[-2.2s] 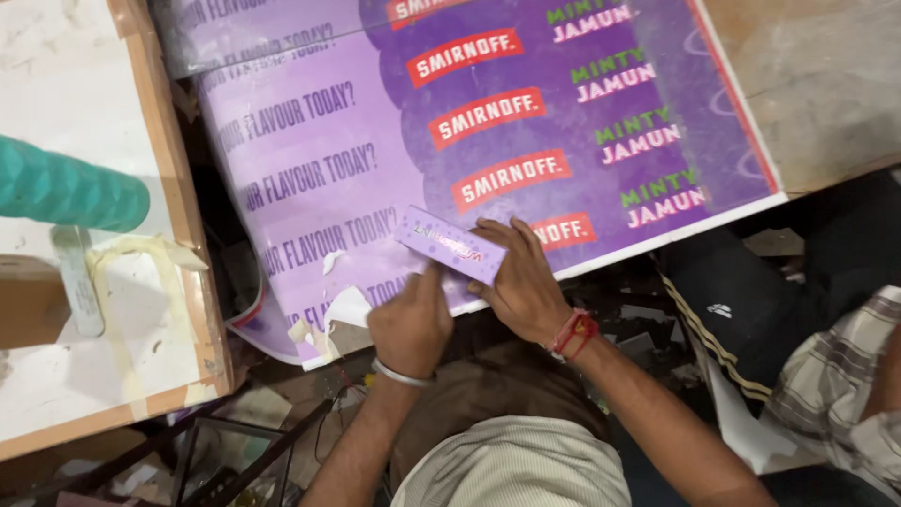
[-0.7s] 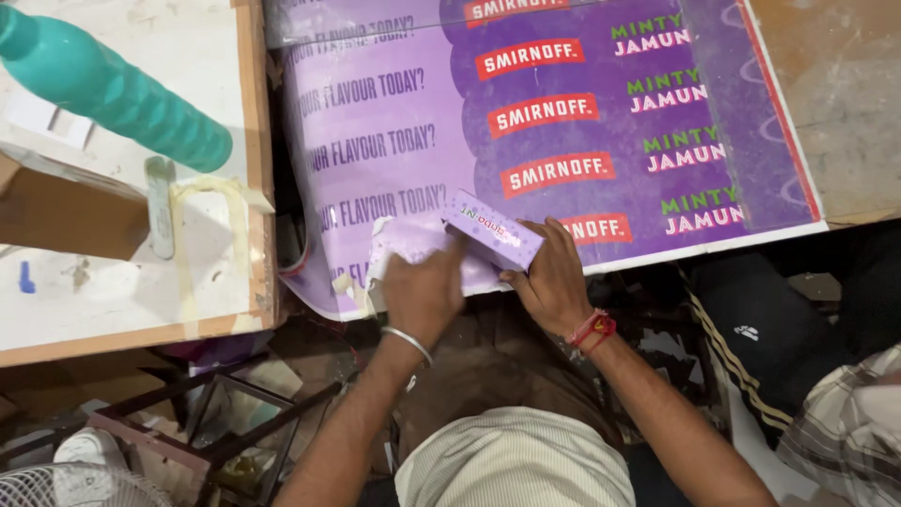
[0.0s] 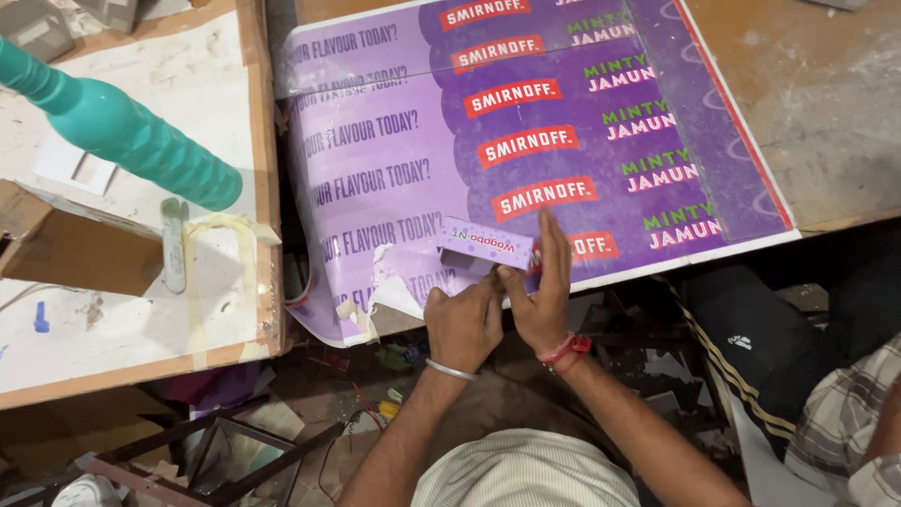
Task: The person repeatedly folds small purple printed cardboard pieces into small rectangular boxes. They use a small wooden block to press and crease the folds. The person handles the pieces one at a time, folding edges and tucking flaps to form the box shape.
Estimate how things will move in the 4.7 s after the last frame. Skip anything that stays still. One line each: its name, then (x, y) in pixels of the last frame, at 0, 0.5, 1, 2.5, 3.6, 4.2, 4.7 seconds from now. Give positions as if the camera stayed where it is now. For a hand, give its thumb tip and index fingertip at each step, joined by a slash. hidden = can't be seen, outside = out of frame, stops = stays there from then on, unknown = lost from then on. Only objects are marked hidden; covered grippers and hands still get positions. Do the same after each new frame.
small purple printed box: (486, 246) (477, 265) (484, 261) outside stops
small wooden creasing block: (496, 275) (503, 300) (512, 329) (404, 222) (415, 217) stops
left hand: (496, 295)/(497, 277) (498, 295)/(495, 288) (507, 350)/(505, 319) (408, 231)/(392, 207) (416, 229)/(403, 207) stops
right hand: (500, 264)/(538, 214) (524, 246)/(512, 216) (520, 234)/(508, 215) (522, 226)/(519, 201) (530, 214)/(532, 195) stops

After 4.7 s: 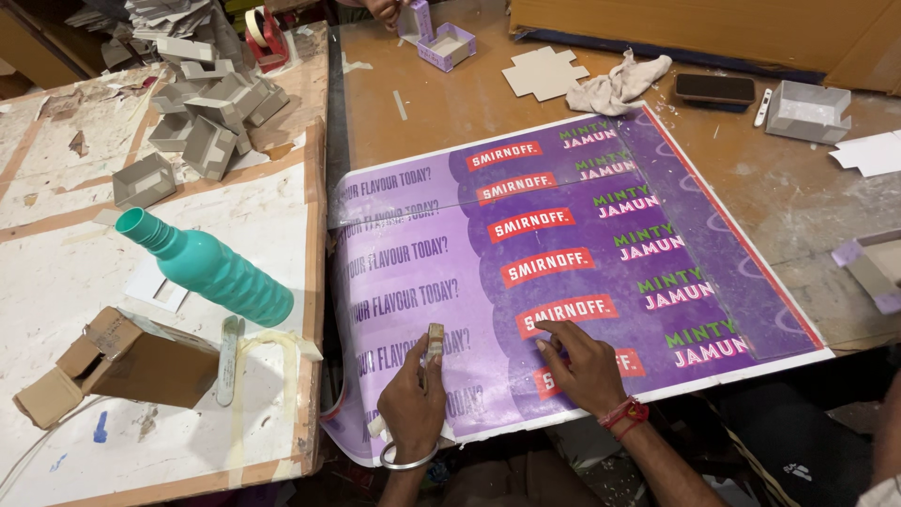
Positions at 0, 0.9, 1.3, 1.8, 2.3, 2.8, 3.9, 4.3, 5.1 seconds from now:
right hand: (540, 344)/(541, 327) (538, 346)/(538, 329) (535, 355)/(534, 340) (531, 363)/(527, 348) (528, 365)/(525, 351) (528, 365)/(523, 351) (528, 364)/(523, 350) (529, 365)/(525, 351) (534, 362)/(529, 345)

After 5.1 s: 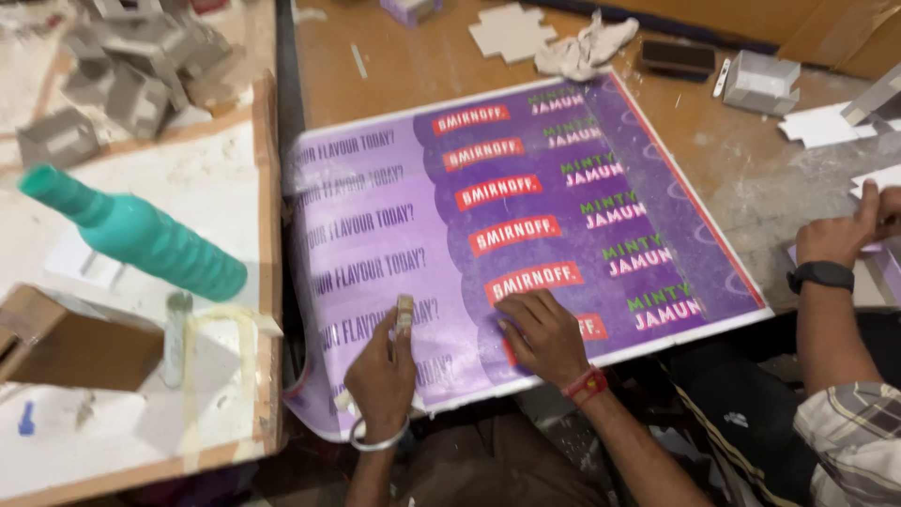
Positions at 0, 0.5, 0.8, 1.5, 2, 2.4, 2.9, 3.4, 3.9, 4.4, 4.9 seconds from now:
right hand: (505, 326)/(500, 309) (510, 309)/(516, 276) (511, 310)/(515, 275) (512, 309)/(517, 277) (510, 311)/(515, 279) (509, 314)/(514, 282) stops

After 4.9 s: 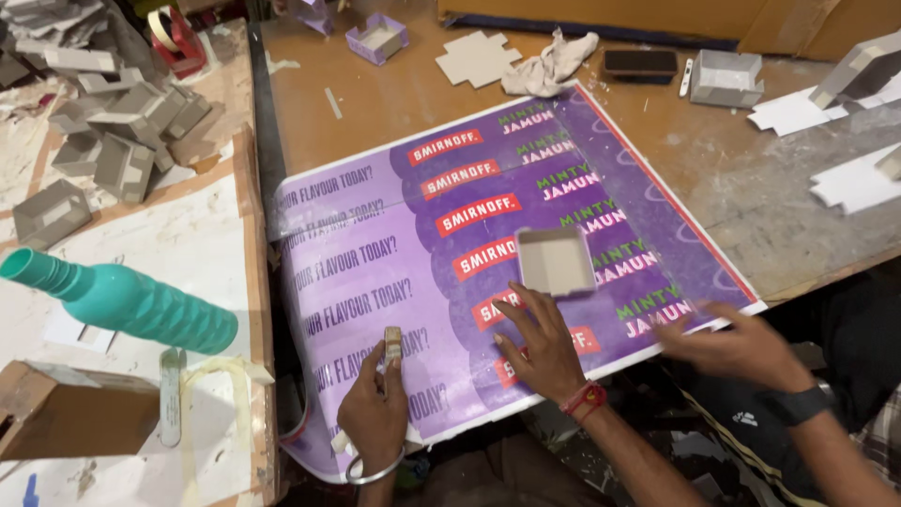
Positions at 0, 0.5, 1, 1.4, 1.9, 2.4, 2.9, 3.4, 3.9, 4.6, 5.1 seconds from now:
small purple box with bare cardboard sides: (555, 262) (537, 257) (491, 333) (490, 332) (482, 349) (491, 364) (483, 370) (486, 375) (485, 374) (488, 378) (479, 363)
small wooden creasing block: (393, 349) (398, 351) (397, 366) (404, 381) (376, 392) stops
left hand: (395, 365)/(380, 349) (396, 363)/(379, 348) (392, 371)/(376, 354) (426, 377)/(415, 354) (447, 386)/(430, 357) (453, 394)/(435, 359) (450, 396)/(431, 356) (432, 393)/(441, 369) (442, 376)/(445, 374) (443, 359)/(435, 358) (492, 418)/(483, 401)
right hand: (499, 340)/(499, 306) (499, 330)/(502, 300) (519, 344)/(531, 318) (515, 335)/(538, 292) (519, 323)/(521, 323) (539, 320)/(537, 305) (503, 343)/(496, 322) (506, 340)/(495, 325) (508, 344)/(498, 327) (523, 332)/(506, 322) (507, 361)/(495, 337)

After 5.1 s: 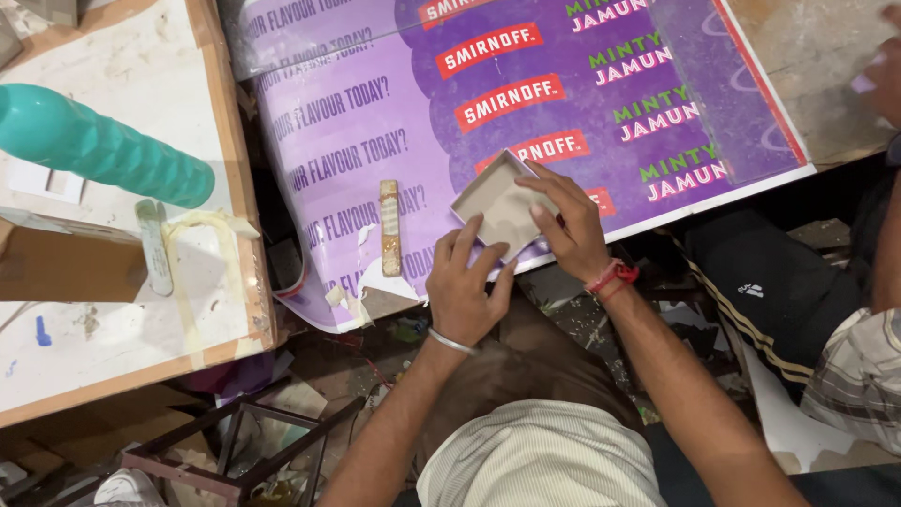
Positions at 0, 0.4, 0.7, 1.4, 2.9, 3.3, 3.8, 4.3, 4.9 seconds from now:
small purple box with bare cardboard sides: (503, 207) (503, 213) (501, 215) (503, 215) (499, 216) (499, 213) (499, 212) (496, 181) (506, 176)
small wooden creasing block: (390, 228) (390, 228) (390, 228) (390, 228) (433, 244) (420, 240) (422, 248) (393, 238) (425, 221)
left hand: (511, 264)/(503, 246) (498, 263)/(490, 259) (498, 266)/(489, 260) (501, 265)/(487, 263) (445, 247)/(446, 229) (449, 250)/(453, 230) (456, 259)/(457, 232) (436, 250)/(425, 228) (447, 247)/(439, 228)
right hand: (533, 206)/(522, 179) (517, 250)/(515, 224) (515, 245)/(515, 223) (527, 253)/(524, 252) (511, 230)/(523, 201) (514, 229)/(528, 199) (522, 228)/(529, 198) (512, 195)/(533, 157) (498, 226)/(499, 219)

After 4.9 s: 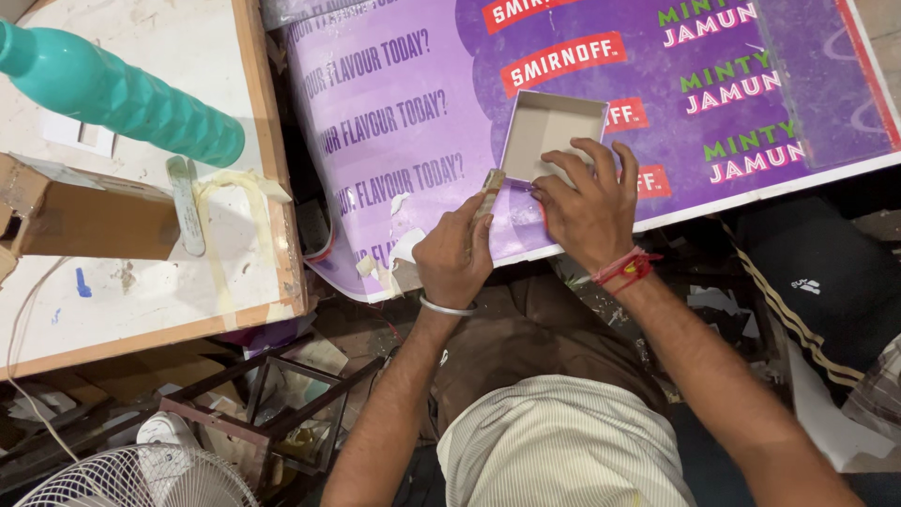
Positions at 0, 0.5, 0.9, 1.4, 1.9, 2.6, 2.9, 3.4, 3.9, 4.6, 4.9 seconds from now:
small purple box with bare cardboard sides: (555, 141) (552, 137) (553, 143) (551, 146) (552, 146) (546, 171) (548, 172) (547, 173) (550, 171) (579, 202) (571, 204)
small wooden creasing block: (489, 193) (486, 194) (486, 198) (490, 198) (494, 197) (493, 198) (492, 198) (493, 198) (495, 201) (528, 237) (548, 222)
left hand: (486, 216)/(480, 195) (483, 217)/(477, 196) (484, 220)/(477, 197) (488, 219)/(482, 199) (490, 219)/(484, 200) (488, 220)/(482, 202) (489, 219)/(483, 203) (487, 222)/(483, 204) (492, 224)/(485, 206) (520, 252)/(514, 229) (544, 238)/(551, 215)
right hand: (541, 195)/(543, 187) (541, 197)/(542, 169) (537, 195)/(550, 183) (539, 198)/(548, 186) (556, 188)/(540, 175) (554, 223)/(557, 216) (549, 224)/(551, 211) (549, 221)/(555, 212) (551, 142)/(586, 79) (586, 223)/(599, 219) (581, 233)/(587, 234)

